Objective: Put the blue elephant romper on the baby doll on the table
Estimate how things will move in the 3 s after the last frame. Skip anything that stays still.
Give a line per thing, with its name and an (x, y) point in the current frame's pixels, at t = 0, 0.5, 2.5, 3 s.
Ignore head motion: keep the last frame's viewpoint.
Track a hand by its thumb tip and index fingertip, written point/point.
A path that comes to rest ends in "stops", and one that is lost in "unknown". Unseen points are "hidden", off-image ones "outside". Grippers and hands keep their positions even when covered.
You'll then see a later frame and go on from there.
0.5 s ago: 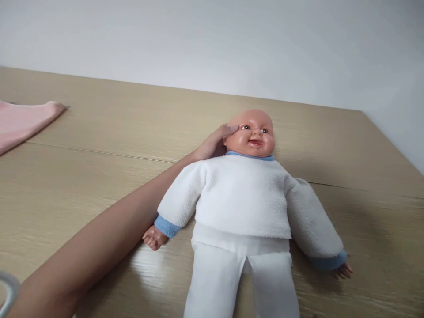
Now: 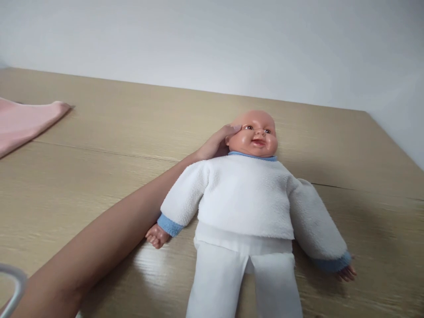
baby doll in white top: (246, 208) (245, 209) (253, 221) (253, 221)
right hand: (221, 147)/(220, 142) (227, 135)/(223, 138) outside outside

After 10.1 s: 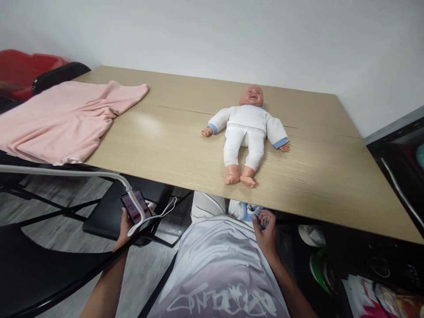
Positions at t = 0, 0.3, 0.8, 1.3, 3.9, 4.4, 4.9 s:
blue elephant romper: (252, 213) (249, 213) (250, 213) (250, 213) (258, 239) (264, 225) (251, 209)
dark smartphone: (135, 208) (136, 207) (136, 207) (137, 207) (134, 219) stops
left hand: (127, 203)/(140, 201) (127, 203)/(139, 201) (129, 204)/(141, 201) (130, 205)/(141, 201) (250, 244)/(259, 235) (256, 206)/(253, 200) (243, 176)/(239, 176)
right hand: (254, 216)/(260, 212) (254, 215)/(258, 212) (254, 215)/(257, 212) (254, 215)/(256, 213) (259, 244)/(256, 236) (264, 220)/(256, 206) (259, 216)/(250, 191)

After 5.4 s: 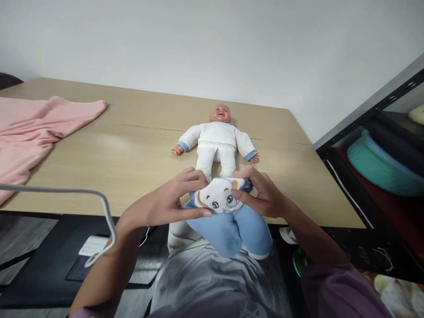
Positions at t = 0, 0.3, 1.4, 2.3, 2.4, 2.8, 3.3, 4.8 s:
blue elephant romper: (227, 215) (221, 214) (210, 220) (211, 205) (210, 204) (208, 210) (210, 204) (216, 177)
left hand: (209, 214)/(212, 199) (215, 193)/(213, 192) (194, 204)/(200, 209) (207, 206)/(204, 190) (206, 200)/(202, 187) (197, 203)/(199, 190) (200, 202)/(200, 201) (204, 176)/(198, 178)
right hand: (230, 189)/(233, 183) (222, 225)/(237, 207) (224, 241)/(202, 210) (212, 204)/(210, 195) (213, 199)/(211, 197) (205, 215)/(197, 197) (211, 197)/(209, 187) (217, 179)/(214, 169)

